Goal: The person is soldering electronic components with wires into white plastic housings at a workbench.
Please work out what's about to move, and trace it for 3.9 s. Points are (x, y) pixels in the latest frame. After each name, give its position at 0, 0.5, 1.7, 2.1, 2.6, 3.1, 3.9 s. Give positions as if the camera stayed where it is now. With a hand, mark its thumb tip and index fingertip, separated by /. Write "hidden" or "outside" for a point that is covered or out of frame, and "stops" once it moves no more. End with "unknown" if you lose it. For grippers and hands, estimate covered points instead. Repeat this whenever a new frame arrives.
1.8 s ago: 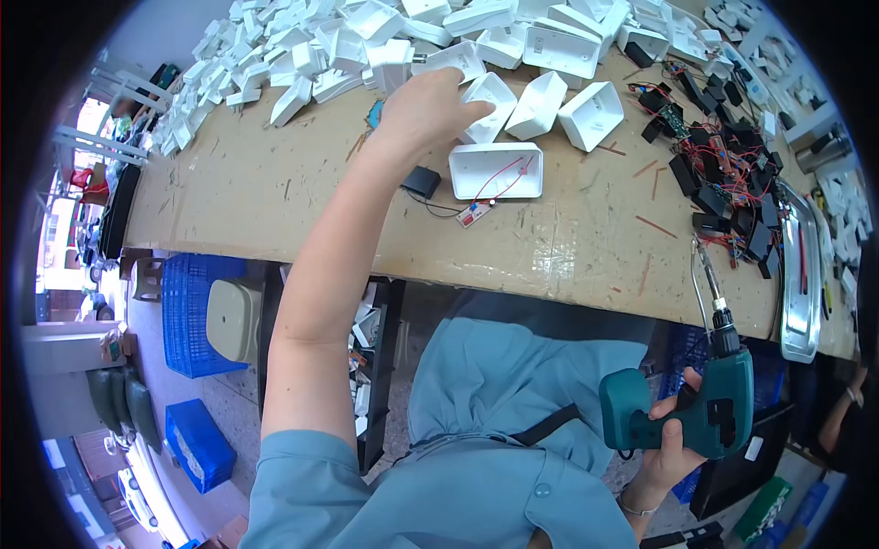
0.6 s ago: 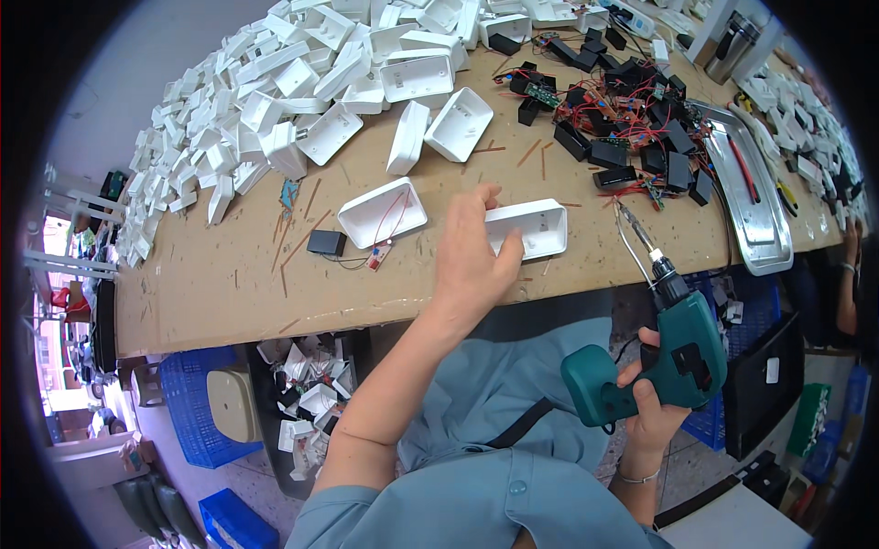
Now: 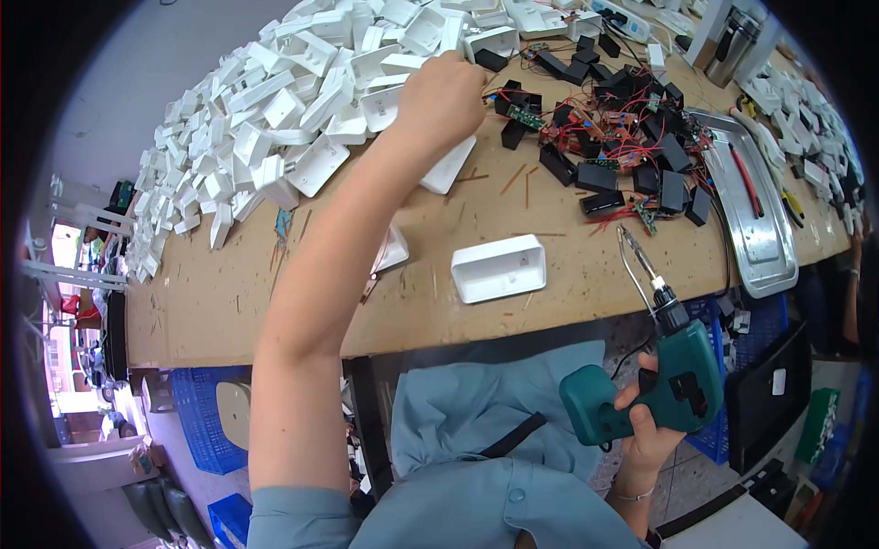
green soldering gun: (679, 384) (696, 366) (679, 381) (659, 365) (628, 325) (604, 306) (661, 347)
black box with wired circuit board: (505, 100) (506, 58) (364, 266) (363, 282) (390, 303) stops
left hand: (472, 94)/(478, 81) (507, 30)/(504, 34) (310, 157)/(320, 133) (464, 292)/(461, 280) (503, 320)/(509, 306) (502, 327)/(511, 314) (504, 304)/(503, 299)
right hand: (637, 404)/(669, 352) (657, 383)/(680, 340) (630, 410)/(669, 344) (610, 400)/(642, 335) (605, 371)/(600, 299) (581, 350)/(575, 288) (621, 395)/(630, 313)

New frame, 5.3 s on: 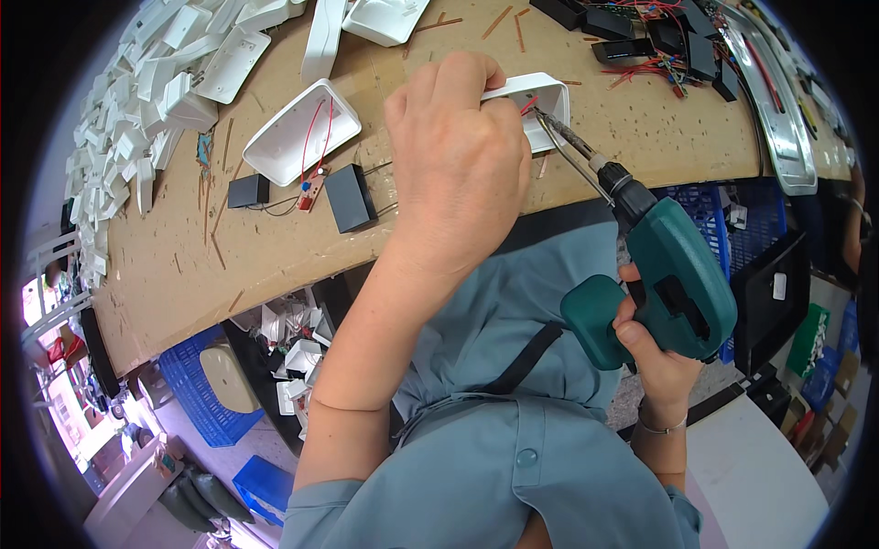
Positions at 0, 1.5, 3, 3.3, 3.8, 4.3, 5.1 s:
green soldering gun: (677, 281) (674, 279) (668, 278) (666, 277) (674, 283) (672, 282) (719, 327)
left hand: (503, 129)/(497, 125) (504, 129)/(498, 126) (506, 129)/(502, 119) (503, 132)/(502, 123) (504, 131)/(500, 124) (505, 120)/(501, 107) (504, 175)/(516, 136)
right hand: (617, 327)/(642, 269) (618, 331)/(648, 264) (610, 326)/(638, 279) (610, 330)/(640, 265) (614, 334)/(644, 278) (612, 336)/(644, 271) (652, 362)/(703, 281)

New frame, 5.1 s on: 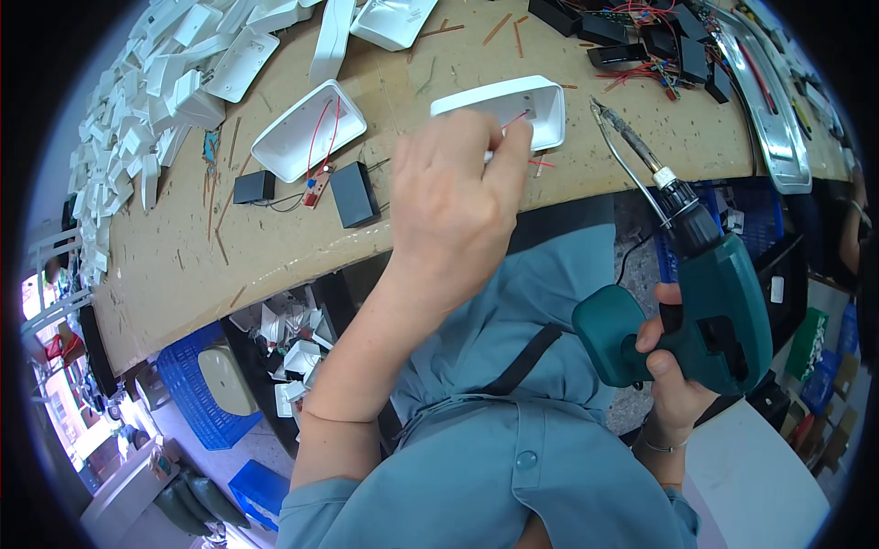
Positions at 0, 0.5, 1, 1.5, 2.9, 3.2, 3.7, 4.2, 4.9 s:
green soldering gun: (714, 318) (718, 313) (708, 319) hidden (668, 268) (669, 270) (673, 270) (674, 271) (668, 277)
left hand: (502, 174)/(513, 136) (515, 163)/(523, 141) (495, 144)/(501, 138) (497, 124)/(496, 114) (500, 124)/(498, 118) (501, 120)/(497, 118) (498, 139)/(494, 122) (499, 119)/(497, 120) (498, 139)/(495, 127)

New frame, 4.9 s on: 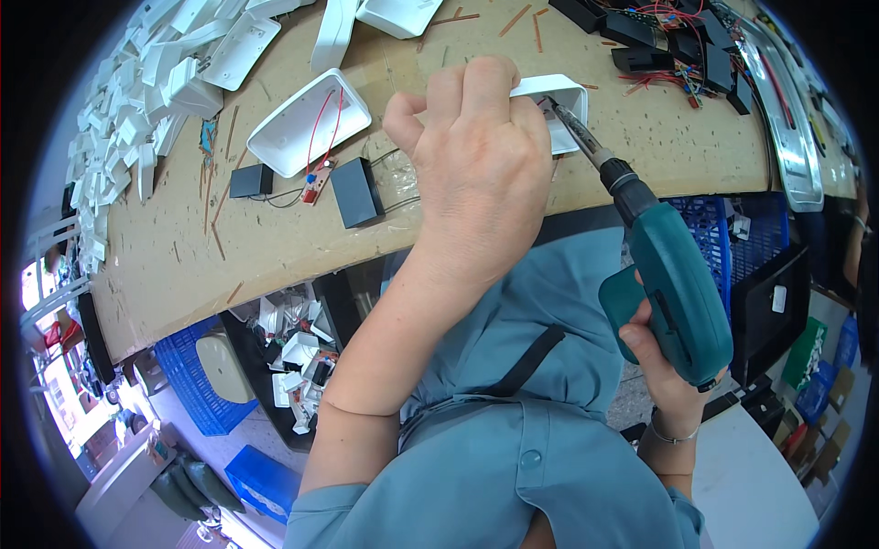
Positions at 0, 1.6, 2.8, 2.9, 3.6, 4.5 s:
green soldering gun: (679, 292) (733, 322) (728, 282) (728, 286) (747, 309) (751, 301)
white plastic housing: (334, 32) (334, 32) (334, 32) (334, 32) (334, 32) (362, 24)
left hand: (514, 139)/(512, 126) (515, 156)/(508, 80) (237, 375)/(224, 373) (231, 371)/(218, 367) (311, 14)/outside (336, 36)/(327, 37)
right hand: (619, 330)/(663, 270) (670, 354)/(714, 271) (674, 323)/(707, 223) (672, 324)/(705, 223) (697, 344)/(733, 260) (700, 333)/(739, 257)

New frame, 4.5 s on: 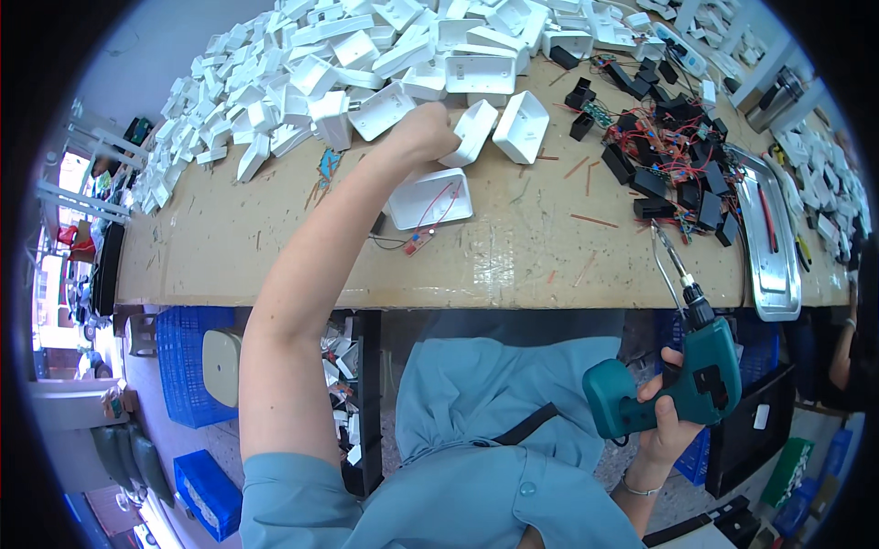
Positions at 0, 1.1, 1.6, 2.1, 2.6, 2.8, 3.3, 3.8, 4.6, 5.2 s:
green soldering gun: (705, 375) (710, 381) (721, 378) (722, 367) (753, 300) (736, 270) (615, 260) (623, 257) (663, 285) (674, 272)
white plastic housing: (470, 133) (564, 242) stops
black box with wired circuit board: hidden hidden (633, 132) (594, 84) (586, 236) (589, 278) (499, 262) (436, 254) (440, 252) (450, 257)
left hand: (449, 135)/(440, 131) (580, 174)/(587, 149) (645, 104)/(648, 96) (610, 26)/(599, 27) (619, 167)/(612, 150) (604, 244)/(595, 220) (493, 267)/(484, 235) (541, 295)/(559, 258) (547, 279)/(551, 269) (562, 291)/(566, 283)
right hand: (663, 396)/(699, 347) (674, 401)/(702, 354) (692, 391)/(712, 353) (693, 384)/(712, 345) (745, 355)/(730, 261) (733, 335)/(699, 224) (610, 305)/(575, 239) (624, 301)/(584, 241) (657, 316)/(637, 260) (673, 305)/(647, 251)

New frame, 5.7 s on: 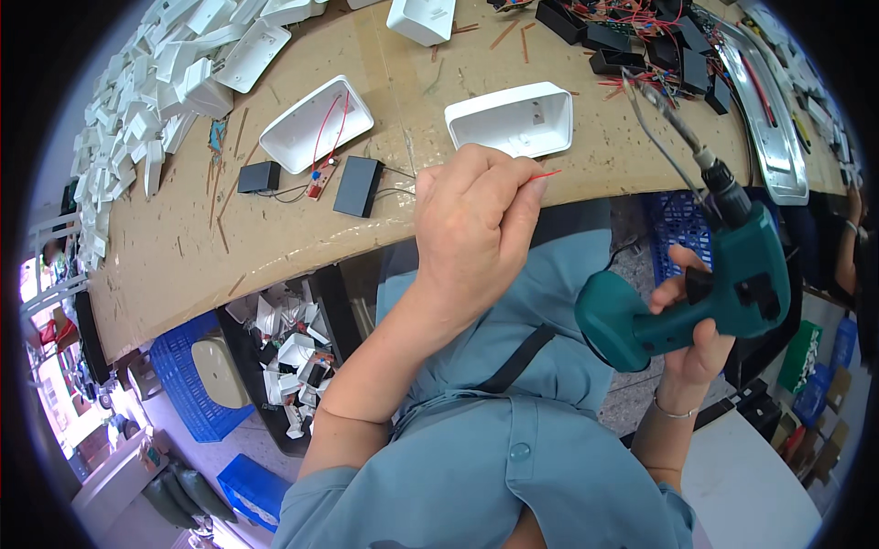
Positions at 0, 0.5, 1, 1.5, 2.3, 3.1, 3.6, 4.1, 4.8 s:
green soldering gun: (742, 279) (719, 317) (698, 308) (682, 292) (672, 269) (666, 272) (668, 272) (669, 275) (724, 284)
left hand: (535, 190)/(535, 182) (521, 174)/(516, 163) (520, 137)/(509, 134) (506, 134)/(502, 126) (513, 127)/(509, 116) (512, 132)/(506, 122) (507, 137)/(504, 125) unknown
right hand: (710, 326)/(706, 237) (674, 357)/(693, 272) (649, 350)/(674, 272) (626, 334)/(657, 263) (618, 315)/(648, 251) (607, 317)/(630, 275) (615, 322)/(644, 257) (614, 324)/(646, 257) (673, 339)/(691, 242)

